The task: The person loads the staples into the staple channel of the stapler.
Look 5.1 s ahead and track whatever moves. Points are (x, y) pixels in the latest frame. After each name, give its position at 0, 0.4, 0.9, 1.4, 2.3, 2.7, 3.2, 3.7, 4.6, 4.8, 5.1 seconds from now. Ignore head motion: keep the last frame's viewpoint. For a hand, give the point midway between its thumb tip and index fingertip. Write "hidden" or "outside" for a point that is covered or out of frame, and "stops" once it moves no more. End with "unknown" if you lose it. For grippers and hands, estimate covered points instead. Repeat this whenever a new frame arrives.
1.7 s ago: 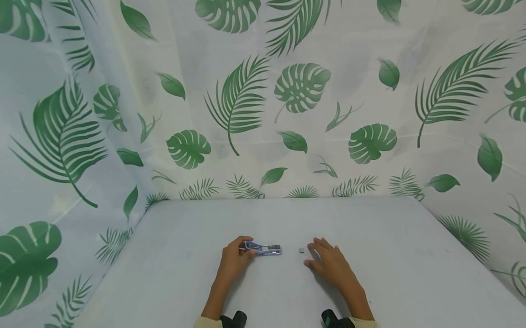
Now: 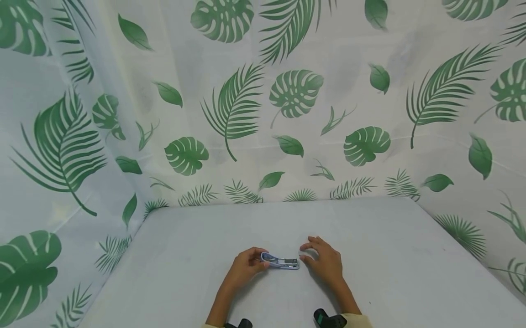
short silver strip of staples: (301, 253) (301, 253) (298, 249) (288, 255) (287, 257) (287, 258) hidden hidden hidden hidden hidden
right hand: (310, 252) (310, 253) (306, 250) (297, 256) (296, 259) stops

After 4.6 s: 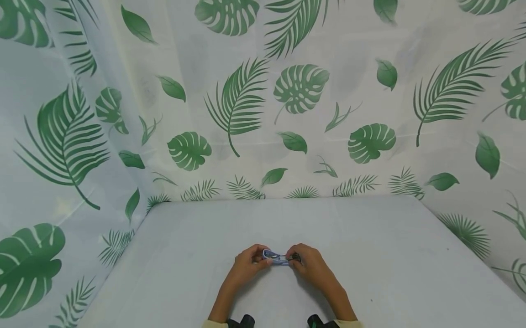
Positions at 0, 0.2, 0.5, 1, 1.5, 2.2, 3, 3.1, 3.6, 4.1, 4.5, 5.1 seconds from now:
small light blue stapler: (279, 258) (279, 258) (279, 258) (280, 258) (280, 258) (280, 258) (281, 258) (281, 257) (282, 256) (285, 255) (287, 255) (290, 255)
left hand: (280, 255) (280, 254) (280, 255) (280, 255) (280, 255) (279, 255) (279, 253) (281, 252) (286, 253) (291, 251) (295, 251) (294, 255)

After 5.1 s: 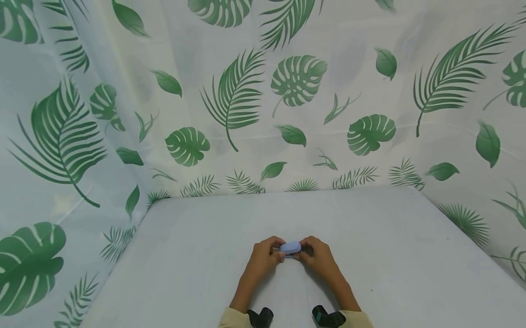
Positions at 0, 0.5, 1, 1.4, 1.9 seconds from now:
right hand: (305, 251) (303, 244) stops

